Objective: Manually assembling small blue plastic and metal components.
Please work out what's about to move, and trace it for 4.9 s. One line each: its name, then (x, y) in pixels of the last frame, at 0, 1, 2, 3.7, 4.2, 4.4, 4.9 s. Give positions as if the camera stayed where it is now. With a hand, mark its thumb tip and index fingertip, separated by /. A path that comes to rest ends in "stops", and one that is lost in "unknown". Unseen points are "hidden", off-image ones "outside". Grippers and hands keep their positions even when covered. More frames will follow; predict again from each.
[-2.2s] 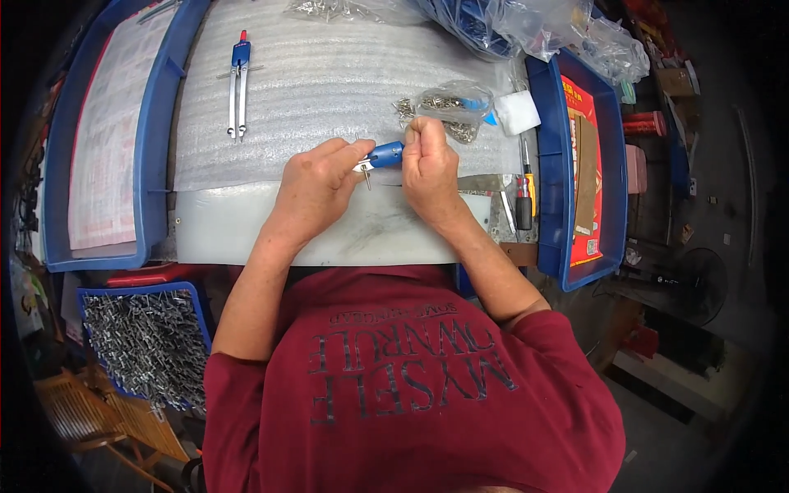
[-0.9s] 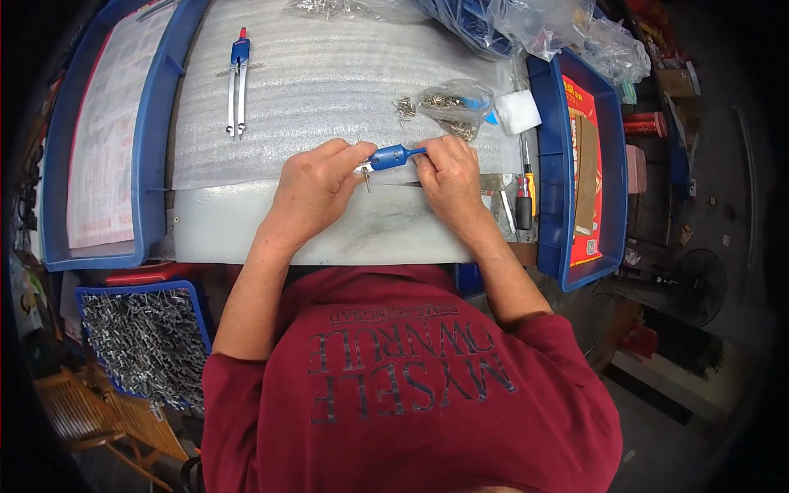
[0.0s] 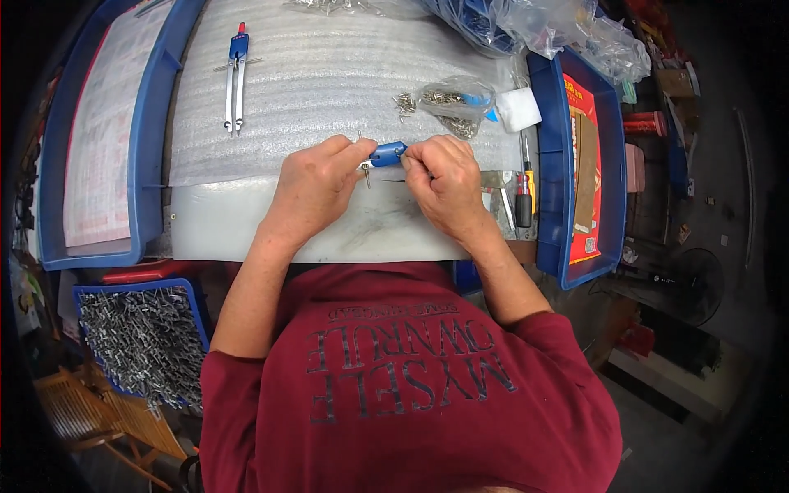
metal drawing compass with blue plastic head: (375, 158) (375, 155) (380, 156) (391, 164) (383, 166) (382, 166) (394, 172)
left hand: (360, 175)/(371, 150) (354, 172)/(372, 144) (360, 173)/(379, 144) (370, 183)/(386, 154) (366, 183)/(383, 156) (358, 184)/(378, 152) (385, 178)/(393, 167)
right hand: (411, 160)/(413, 160) (405, 158)/(423, 145) (400, 143)/(396, 145) (406, 150)/(407, 155) (407, 149)/(404, 160) (420, 154)/(401, 152) (410, 191)/(411, 156)

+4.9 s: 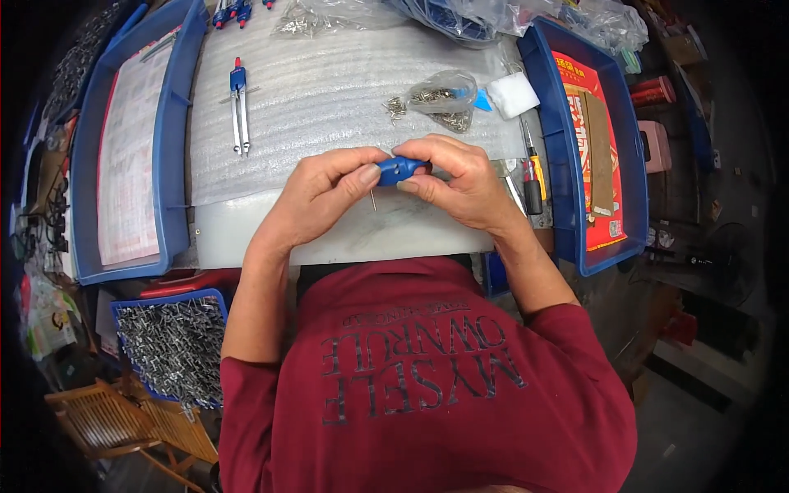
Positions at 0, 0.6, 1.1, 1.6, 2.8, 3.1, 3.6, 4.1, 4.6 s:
metal drawing compass with blue plastic head: (385, 173) (388, 180) (385, 183) (399, 181) (396, 187) (402, 189) (381, 176) (380, 170) (257, 97)
left hand: (377, 179)/(386, 169) (396, 192)/(392, 186) (376, 168)/(379, 184) (391, 175)/(384, 185) (385, 179)/(381, 185) (387, 186)/(379, 194) (374, 189)/(373, 142) (364, 201)/(358, 147) (248, 123)/(244, 99)
right hand: (402, 188)/(398, 155) (404, 199)/(399, 177) (397, 197)/(396, 170) (392, 194)/(390, 169) (389, 201)/(387, 172) (398, 205)/(394, 179) (407, 181)/(392, 156) (396, 155)/(395, 155) (392, 135)/(391, 120)

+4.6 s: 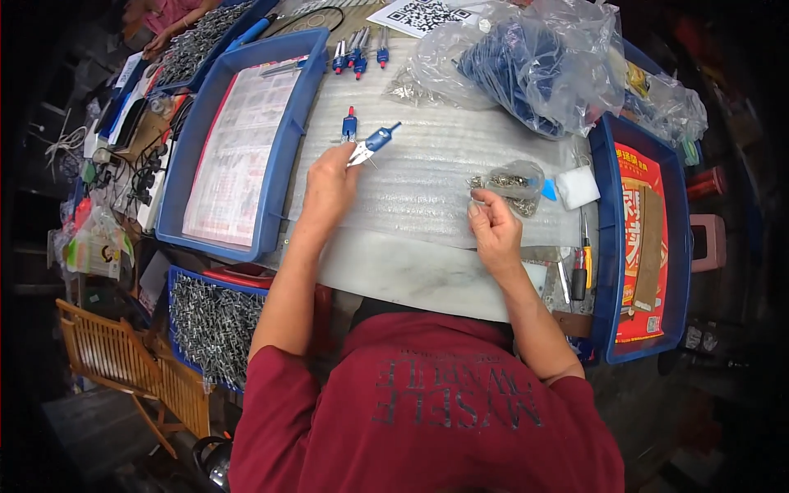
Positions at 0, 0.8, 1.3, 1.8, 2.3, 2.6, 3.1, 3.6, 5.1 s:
metal drawing compass with blue plastic head: (367, 148) (384, 142) (400, 142) stops
left hand: (355, 167)/(356, 145) (370, 161)/(370, 145) (391, 156)/(388, 148) (404, 247)/(404, 235) (413, 243)/(410, 236) (416, 246)/(412, 237) (418, 245)/(415, 236) (420, 248)/(416, 240) (386, 164)/(378, 153)
right hand: (471, 208)/(472, 195) (467, 211)/(468, 204) (467, 210)/(469, 203) (471, 210)/(471, 210) (478, 203)/(477, 205) (481, 204)/(479, 207) (484, 198)/(481, 201) (483, 197)/(481, 200) (463, 210)/(463, 210)

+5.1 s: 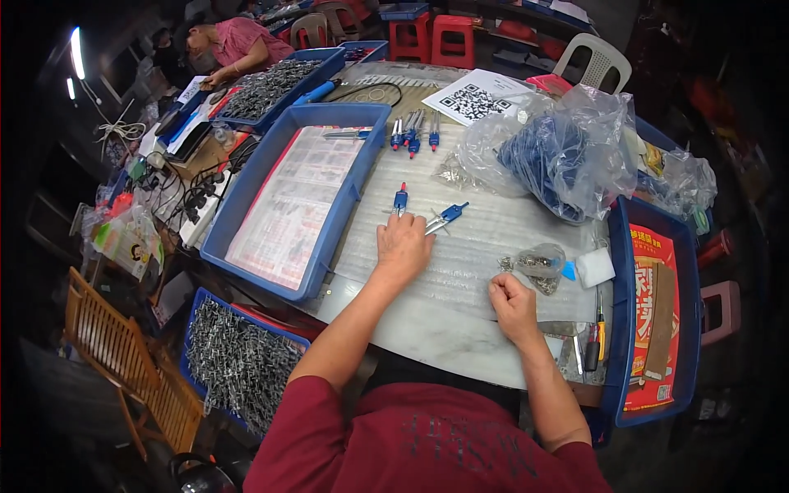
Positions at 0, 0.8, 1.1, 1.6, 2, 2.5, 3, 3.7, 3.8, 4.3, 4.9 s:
metal drawing compass with blue plastic head: (440, 221) (440, 221) (440, 221) (440, 221) (472, 247) (497, 281) (496, 284) stops
left hand: (428, 240)/(422, 229) (428, 238)/(426, 230) (428, 241)/(426, 232) (425, 235)/(420, 229) (444, 258)/(445, 245) (468, 291)/(475, 274) (474, 296)/(479, 279) (476, 299)/(481, 281) (477, 300)/(481, 281) (477, 299)/(483, 281) (470, 299)/(482, 284)
right hand: (492, 288)/(492, 288) (495, 287)/(495, 290) (495, 289)/(496, 292) (490, 285)/(492, 286) (508, 274)/(508, 272) (518, 268)/(511, 270) (514, 271)/(508, 272) (507, 276)/(506, 274) (505, 276)/(504, 274) (505, 276)/(502, 276) (518, 270)/(504, 273)

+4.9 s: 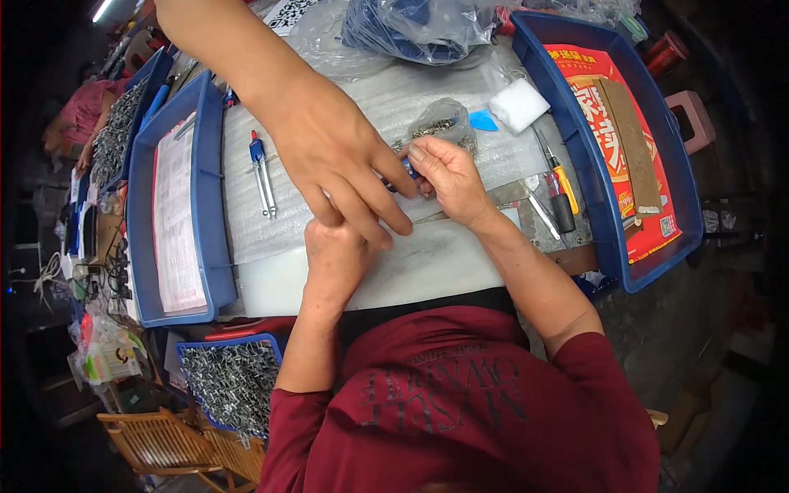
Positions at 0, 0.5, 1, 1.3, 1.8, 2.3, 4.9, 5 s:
metal drawing compass with blue plastic head: (390, 184) (330, 23) stops
left hand: (370, 212)/(373, 188) (323, 163)/(307, 136) (364, 183)/(355, 170) (370, 185)/(362, 173) (372, 189)/(363, 175) (374, 190)/(365, 176) stops
right hand: (408, 150)/(395, 161) (452, 134)/(428, 146) (707, 363)/(575, 351) unknown

